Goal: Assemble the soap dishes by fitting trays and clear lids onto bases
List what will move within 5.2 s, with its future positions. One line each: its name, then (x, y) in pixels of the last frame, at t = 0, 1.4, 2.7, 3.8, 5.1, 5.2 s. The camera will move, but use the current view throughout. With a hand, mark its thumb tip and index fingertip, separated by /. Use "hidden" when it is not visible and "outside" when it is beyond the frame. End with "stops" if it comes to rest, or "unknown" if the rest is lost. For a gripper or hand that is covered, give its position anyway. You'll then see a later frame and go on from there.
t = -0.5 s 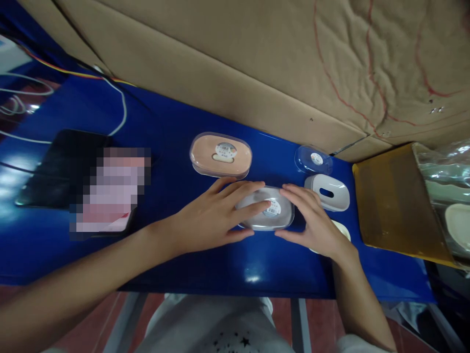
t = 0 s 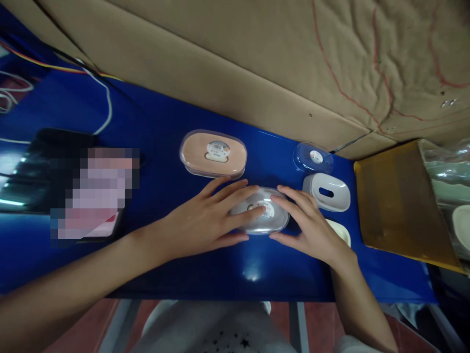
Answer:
left hand: (243, 232)/(265, 210) (244, 223)/(264, 204) stops

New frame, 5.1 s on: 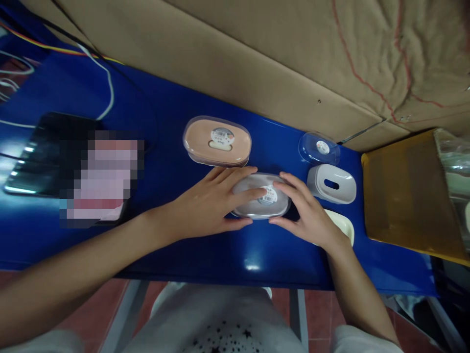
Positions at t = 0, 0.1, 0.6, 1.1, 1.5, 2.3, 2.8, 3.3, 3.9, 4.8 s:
medium clear lid with sticker: (261, 195) (261, 195) (271, 167) (267, 150) stops
medium gray slotted soap tray: (260, 199) (260, 199) (269, 171) (266, 154) stops
small clear lid with sticker: (319, 149) (319, 149) (319, 149) (319, 149) (319, 149) (319, 149) (319, 149) (319, 149) (319, 149) (319, 189)
small gray slotted soap tray: (332, 183) (332, 183) (332, 183) (332, 183) (332, 183) (297, 205) (271, 205) (268, 206) (273, 207) (271, 201)
small cream soap dish base: (339, 227) (339, 227) (339, 227) (328, 225) (297, 215) (265, 212) hidden hidden hidden hidden
left hand: (247, 214)/(265, 192) (248, 213)/(265, 191) (243, 192)/(254, 168) (247, 195)/(260, 176) (255, 225)/(276, 210) (249, 221)/(269, 193) (254, 221)/(268, 189) (251, 222)/(268, 194) (255, 224)/(270, 207) (255, 215)/(266, 186)
right hand: (270, 221)/(271, 183) (271, 221)/(272, 183) (279, 193)/(287, 160) (310, 207)/(314, 181) (284, 237)/(276, 219) (290, 226)/(297, 187) (264, 231)/(274, 187) (262, 230)/(267, 191) (309, 181)/(320, 156) (321, 213)/(325, 187)

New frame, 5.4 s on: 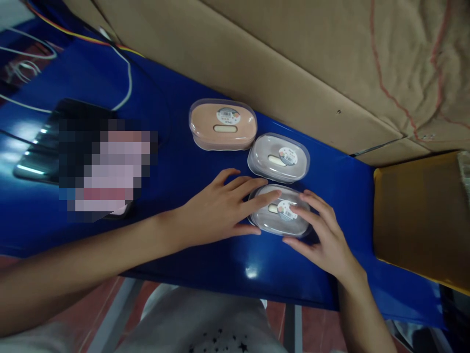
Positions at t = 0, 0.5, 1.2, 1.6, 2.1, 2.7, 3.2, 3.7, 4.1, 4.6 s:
large clear lid with sticker: (223, 123) (223, 123) (223, 123) (222, 125) (236, 187) (251, 190) (223, 151) (216, 124) stops
peach slotted soap tray: (224, 127) (224, 127) (224, 127) (222, 130) (237, 193) (248, 215) (248, 213) (249, 211) (250, 213) (246, 197)
small clear lid with sticker: (280, 210) (279, 210) (335, 179) (339, 175) stops
small gray slotted soap tray: (278, 212) (277, 212) (333, 183) (336, 179) stops
left hand: (257, 226)/(278, 194) (257, 224)/(276, 197) (234, 171)/(247, 122) (232, 169)/(246, 130) (243, 212)/(253, 193) (245, 208)/(256, 171) (227, 169)/(223, 137) (241, 234)/(260, 208) (241, 236)/(255, 213) (242, 218)/(254, 190)
right hand: (286, 237)/(291, 207) (283, 238)/(288, 209) (335, 203)/(347, 179) (339, 196)/(348, 177) (315, 208)/(312, 194) (282, 231)/(287, 205) (269, 240)/(263, 222) (277, 229)/(268, 214) (281, 228)/(278, 206) (281, 228)/(282, 205)

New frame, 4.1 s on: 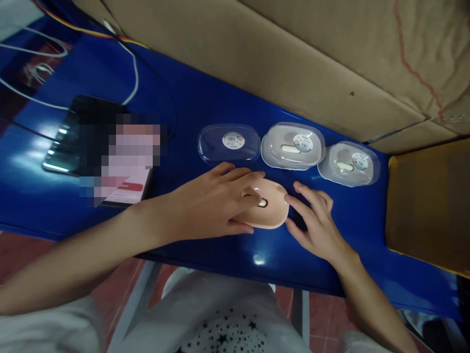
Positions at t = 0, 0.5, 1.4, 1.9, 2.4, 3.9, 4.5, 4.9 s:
peach slotted soap tray: (258, 202) (254, 186) (231, 159) (228, 159) (222, 155) stops
large cream soap dish base: hidden (252, 217) (234, 208) (228, 200) (228, 200) hidden (215, 215) (206, 204)
medium clear lid with sticker: (293, 145) (293, 145) (293, 145) (293, 145) (304, 154) (281, 124) stops
medium gray slotted soap tray: (292, 149) (292, 149) (292, 149) (292, 149) (292, 149) (291, 187) (287, 165) (287, 165)
medium cream soap dish base: hidden hidden hidden hidden hidden (284, 210) (290, 218) (290, 216)
left hand: (249, 225)/(262, 203) (250, 207)/(261, 180) (226, 175)/(240, 154) (232, 181)/(243, 143) (228, 177)/(240, 140) (260, 213)/(281, 189) (263, 257)/(275, 243) (257, 221)/(282, 226)
right hand: (288, 217)/(286, 195) (289, 218)/(289, 195) (268, 225)/(256, 206) (286, 177)/(286, 138) (304, 175)/(302, 141) (295, 213)/(283, 193) (290, 189)/(279, 167) (337, 182)/(347, 138)

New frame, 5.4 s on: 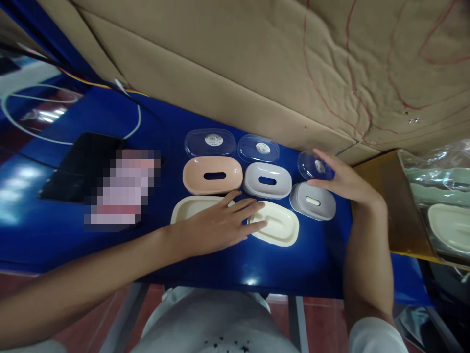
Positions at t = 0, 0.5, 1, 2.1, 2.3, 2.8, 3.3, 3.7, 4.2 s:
peach slotted soap tray: (213, 176) (213, 176) (213, 176) (213, 176) (213, 176) (208, 172) (210, 174) (212, 205) (210, 215)
small clear lid with sticker: (315, 167) (301, 162) stops
small gray slotted soap tray: (313, 201) (313, 201) (313, 201) (317, 193) (308, 188) stops
left hand: (246, 230)/(264, 224) (243, 231)/(264, 222) (244, 228)/(262, 221) (247, 228)/(264, 221) (248, 223)/(262, 217) (232, 186)/(239, 177) (220, 189)/(227, 162) (212, 219)/(228, 190) (217, 233)/(224, 206)
right hand: (308, 182)/(310, 151) (300, 171)/(301, 150) (312, 221)/(312, 201) (320, 212)/(316, 200) (307, 203)/(305, 189) (304, 206)/(301, 196) (293, 209)/(290, 201) (291, 213)/(285, 204) (285, 220)/(278, 213)

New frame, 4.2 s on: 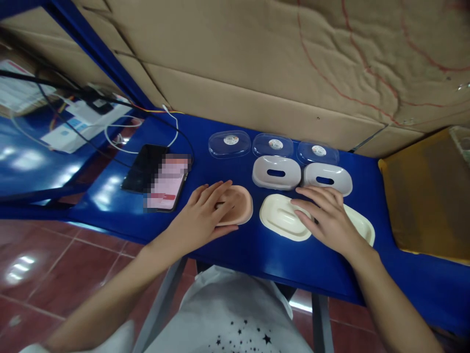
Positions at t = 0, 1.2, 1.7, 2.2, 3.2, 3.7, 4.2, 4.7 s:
large clear lid with sticker: (230, 144) (233, 183) (235, 190) (236, 187) (235, 155) stops
peach slotted soap tray: (228, 205) (231, 192) (234, 194) (234, 190) (224, 160) stops
medium gray slotted soap tray: (277, 173) (277, 173) (277, 173) (277, 173) (284, 179) (292, 202) (289, 199) (289, 197)
medium cream soap dish base: (286, 218) (286, 217) (285, 217) (284, 217) (290, 209) hidden hidden hidden
left hand: (234, 222)/(239, 198) (237, 198)/(243, 165) (244, 203)/(243, 174) (243, 199)/(240, 172) (279, 197)/(286, 165) (287, 221)/(298, 192) (284, 219)/(298, 187) (273, 160)/(278, 133)
right hand: (299, 212)/(290, 205) (290, 221)/(280, 215) (288, 222)/(280, 215) (288, 222)/(279, 214) (297, 221)/(300, 192) (297, 226)/(296, 197) (291, 219)/(285, 196) (299, 217)/(302, 188)

